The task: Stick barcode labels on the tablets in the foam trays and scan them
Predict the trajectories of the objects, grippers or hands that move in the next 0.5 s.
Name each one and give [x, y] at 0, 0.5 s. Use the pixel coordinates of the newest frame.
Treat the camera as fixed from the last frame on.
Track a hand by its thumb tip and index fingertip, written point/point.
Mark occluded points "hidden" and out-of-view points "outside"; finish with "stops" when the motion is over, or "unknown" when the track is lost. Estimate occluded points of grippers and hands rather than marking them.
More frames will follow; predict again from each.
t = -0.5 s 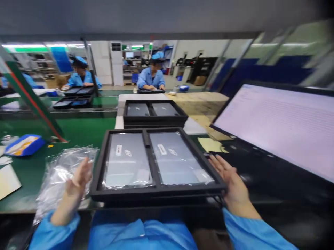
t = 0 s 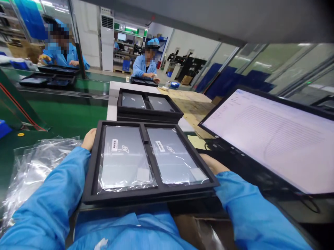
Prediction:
gray tablet: [175, 156] [166, 162]
clear plastic sleeve: [177, 160] [167, 165]
right hand: [187, 150]/[189, 153] [138, 148]/[133, 145]

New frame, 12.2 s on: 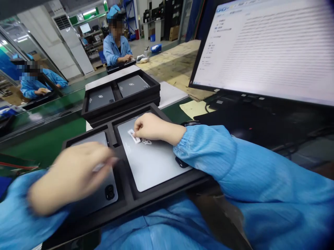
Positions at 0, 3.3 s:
handheld barcode scanner: [191, 124] [158, 97]
left hand: [111, 164]/[110, 166] [75, 145]/[83, 149]
right hand: [135, 133]/[136, 134] [150, 113]/[152, 115]

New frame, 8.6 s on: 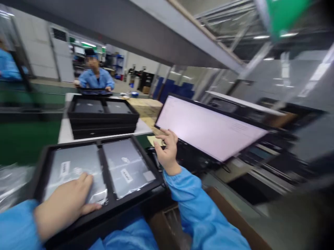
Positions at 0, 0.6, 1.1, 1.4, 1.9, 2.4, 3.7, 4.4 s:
gray tablet: [76, 172] [78, 186] [78, 186] [78, 186] [79, 183] [54, 171] [84, 174] [84, 174]
clear plastic sleeve: [77, 172] [53, 185] [14, 182] outside outside stops
clear plastic sleeve: [129, 169] [129, 169] [129, 169] [129, 169] [129, 169] [129, 169] [116, 161] hidden
white barcode label: [65, 169] [65, 169] [66, 172] [66, 171] [97, 152] [86, 169] hidden hidden
left hand: [98, 205]/[90, 191] [32, 192]/[41, 183] outside unknown
right hand: [154, 141]/[154, 139] [77, 180]/[79, 175] [70, 174]/[69, 166] [69, 174]/[70, 165] [96, 154]/[100, 146] [87, 172]/[90, 162] [127, 172]/[129, 164] [132, 175]/[129, 166]

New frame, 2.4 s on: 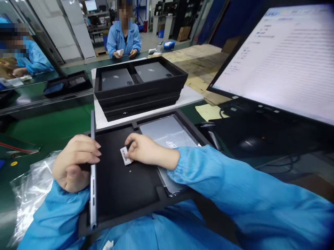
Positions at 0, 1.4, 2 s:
gray tablet: [93, 169] [125, 166] [125, 166]
clear plastic sleeve: [171, 144] [161, 145] hidden
left hand: [69, 169]/[96, 162] [164, 148]/[156, 146] unknown
right hand: [127, 157]/[128, 146] [176, 160]/[177, 150] [182, 162]/[178, 152]

